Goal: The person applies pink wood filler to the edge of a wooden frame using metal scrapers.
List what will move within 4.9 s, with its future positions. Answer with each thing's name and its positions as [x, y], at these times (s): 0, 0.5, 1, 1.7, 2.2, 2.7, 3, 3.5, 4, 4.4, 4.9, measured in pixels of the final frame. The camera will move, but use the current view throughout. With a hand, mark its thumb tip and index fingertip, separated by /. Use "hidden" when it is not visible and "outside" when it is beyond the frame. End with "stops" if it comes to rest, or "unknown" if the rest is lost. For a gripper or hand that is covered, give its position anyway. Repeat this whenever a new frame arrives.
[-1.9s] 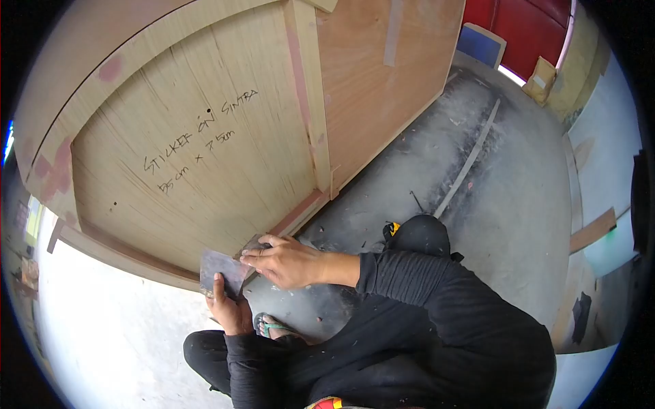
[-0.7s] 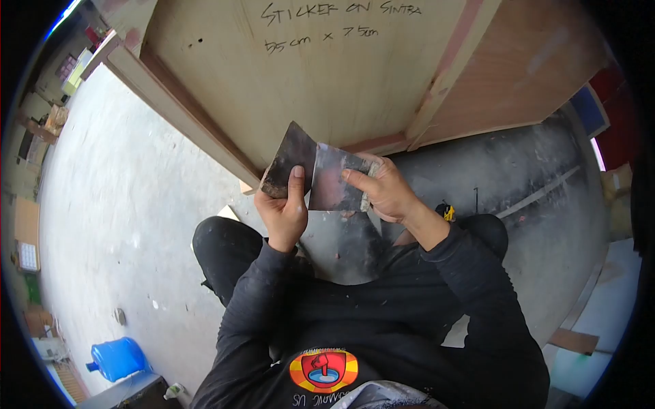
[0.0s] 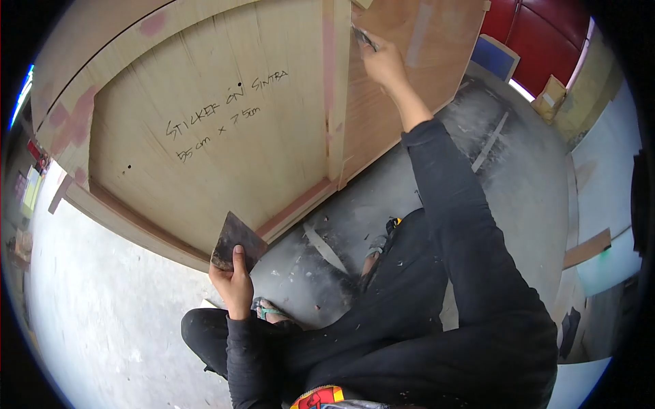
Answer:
dark metal scraper: [237, 242] [238, 243] [246, 240] [248, 241] [224, 245] [243, 247] [222, 248] [239, 252] [223, 246] [248, 247] [235, 243]
pink-stained metal scraper: [363, 37] [356, 26] [362, 34] [266, 212] [279, 235] [277, 235] [277, 228] [271, 244] [267, 229] [275, 213] [280, 246]
left hand: [236, 245]/[235, 241] [238, 245]/[236, 242] [247, 244]/[244, 241] [242, 243]/[240, 234] [217, 248]/[215, 240] [243, 251]/[241, 246] [215, 248]/[219, 245] [235, 251]/[232, 247] [222, 247]/[220, 243] [247, 249]/[245, 243] [234, 245]/[232, 237]
right hand: [366, 42]/[361, 31] [357, 34]/[355, 21] [363, 43]/[358, 28] [294, 223]/[257, 213] [298, 245]/[275, 236] [292, 254]/[265, 252] [282, 232]/[270, 225] [275, 249]/[266, 242] [280, 253]/[266, 244] [283, 223]/[274, 213] [279, 233]/[273, 233]

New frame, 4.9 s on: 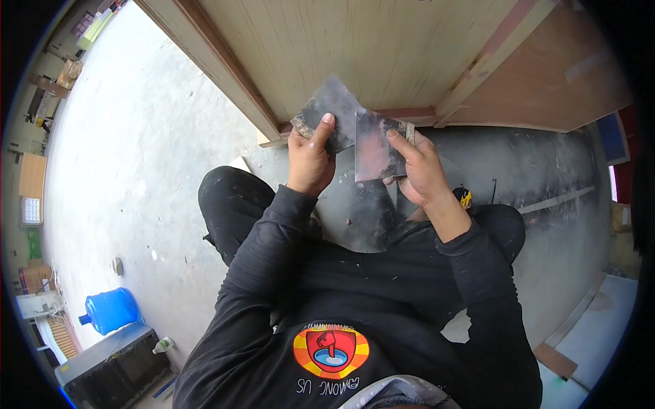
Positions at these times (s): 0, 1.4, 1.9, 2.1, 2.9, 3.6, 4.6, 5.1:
dark metal scraper: [330, 113] [312, 106] [317, 113] [312, 112] [332, 120] [345, 113] [308, 105] [327, 116]
pink-stained metal scraper: [382, 146] [396, 128] [377, 141] [360, 156] [369, 157] [366, 159] [390, 142] [378, 144]
left hand: [329, 115]/[330, 106] [308, 106]/[308, 100] [308, 112]/[311, 107] [301, 110]/[305, 105] [319, 118]/[333, 115] [341, 129]/[361, 131] [298, 106]/[290, 102] [321, 129]/[305, 120]
right hand: [390, 132]/[380, 128] [406, 119]/[401, 118] [378, 145]/[388, 145] [366, 160]/[375, 158] [383, 139]/[368, 133] [377, 147]/[367, 137] [403, 135]/[394, 121] [390, 136]/[385, 130]

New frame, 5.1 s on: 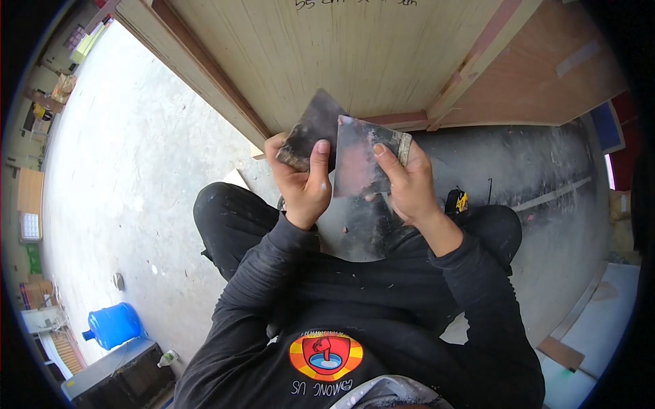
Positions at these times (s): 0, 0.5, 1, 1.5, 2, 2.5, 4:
dark metal scraper: [314, 131] [326, 153] [327, 166] [350, 140] [305, 118] [316, 124] [296, 117]
pink-stained metal scraper: [367, 155] [379, 146] [371, 154] [345, 181] [395, 137] [399, 127] [379, 152]
left hand: [309, 144]/[292, 136] [333, 148]/[353, 162] [346, 152]/[377, 187] [342, 167]/[360, 189] [277, 115]/[289, 111] [300, 128]/[295, 119] [288, 127]/[273, 118]
right hand: [378, 146]/[374, 141] [389, 135]/[385, 128] [379, 146]/[377, 141] [357, 169]/[357, 161] [408, 131]/[400, 121] [408, 129]/[405, 122] [388, 146]/[379, 141]

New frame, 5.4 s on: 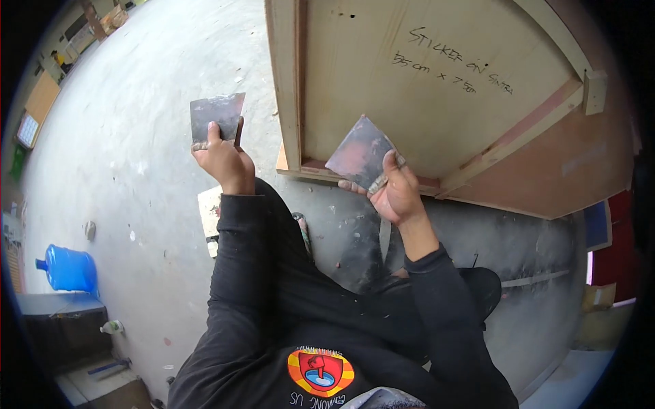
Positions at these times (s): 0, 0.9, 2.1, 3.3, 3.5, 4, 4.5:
dark metal scraper: [216, 117] [223, 121] [224, 125] [285, 129] [291, 129] [302, 131] [306, 130]
pink-stained metal scraper: [362, 154] [312, 143] [324, 137] [327, 150] [342, 153] [362, 177] [375, 173]
left hand: [210, 121]/[205, 122] [215, 123]/[212, 124] [216, 126]/[216, 122] [278, 130]/[276, 115] [282, 131]/[279, 116] [293, 132]/[289, 115] [295, 136]/[295, 118]
right hand: [389, 150]/[371, 131] [307, 163]/[308, 141] [307, 154]/[302, 135] [330, 167]/[319, 138] [344, 169]/[333, 142] [377, 155]/[365, 147] [389, 154]/[375, 148]

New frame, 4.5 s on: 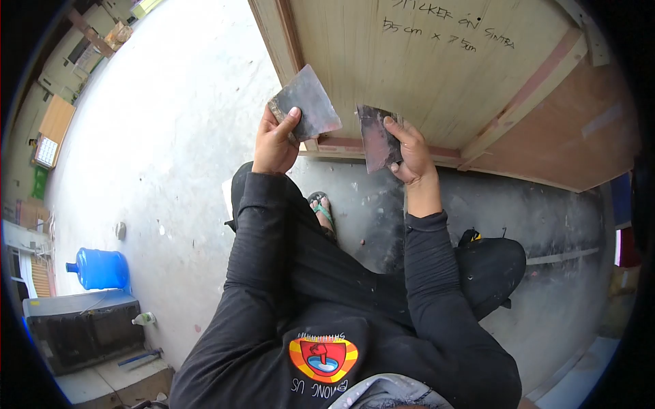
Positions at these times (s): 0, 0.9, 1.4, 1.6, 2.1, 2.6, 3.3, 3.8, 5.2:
dark metal scraper: [306, 103] [297, 103] [305, 106] [308, 111] [233, 110] [234, 111] [233, 113] stops
pink-stained metal scraper: [380, 138] [361, 144] [357, 141] [358, 139] [318, 136] [312, 123] [315, 97] [313, 115] [328, 116]
left hand: [295, 109]/[295, 94] [291, 105]/[284, 96] [299, 110]/[285, 96] [303, 114]/[290, 97] [225, 113]/[219, 115] [225, 115]/[222, 114] [225, 116]/[222, 116] [225, 117]/[223, 116] [225, 122]/[223, 117]
right hand: [390, 117]/[378, 113] [369, 122]/[362, 116] [365, 119]/[360, 118] [367, 117]/[362, 117] [330, 124]/[326, 122] [324, 116]/[322, 115] [324, 92]/[317, 92] [323, 109]/[319, 107] [339, 103]/[335, 99]

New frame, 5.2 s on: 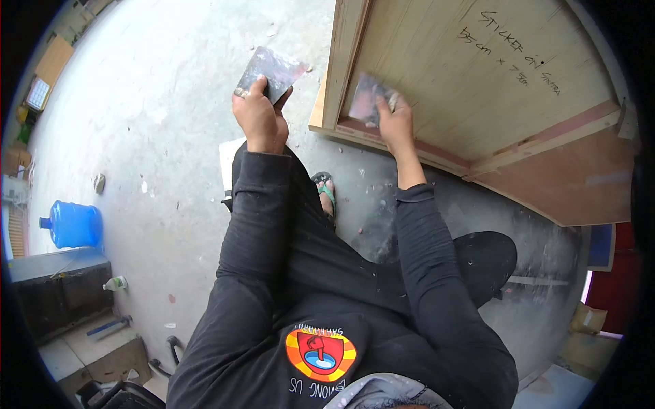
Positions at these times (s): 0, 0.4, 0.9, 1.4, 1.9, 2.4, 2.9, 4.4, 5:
dark metal scraper: [271, 75] [272, 81] [272, 86] [285, 92] [246, 97] [264, 129] [261, 140] [324, 162] [304, 151]
pink-stained metal scraper: [372, 100] [362, 75] [357, 83] [359, 86] [325, 171] [324, 105] [332, 140] [360, 139] [349, 196]
left hand: [261, 78]/[257, 72] [261, 82]/[257, 77] [260, 89]/[253, 83] [279, 94]/[262, 86] [237, 105]/[210, 97] [256, 134]/[234, 127] [259, 145]/[242, 140] [320, 167]/[307, 156] [297, 157]/[286, 149]
right hand: [388, 91]/[382, 85] [370, 82]/[366, 72] [367, 87]/[361, 81] [375, 78]/[361, 68] [334, 164]/[309, 148] [334, 104]/[322, 80] [358, 162]/[336, 145] [364, 156]/[358, 141] [367, 204]/[351, 191]

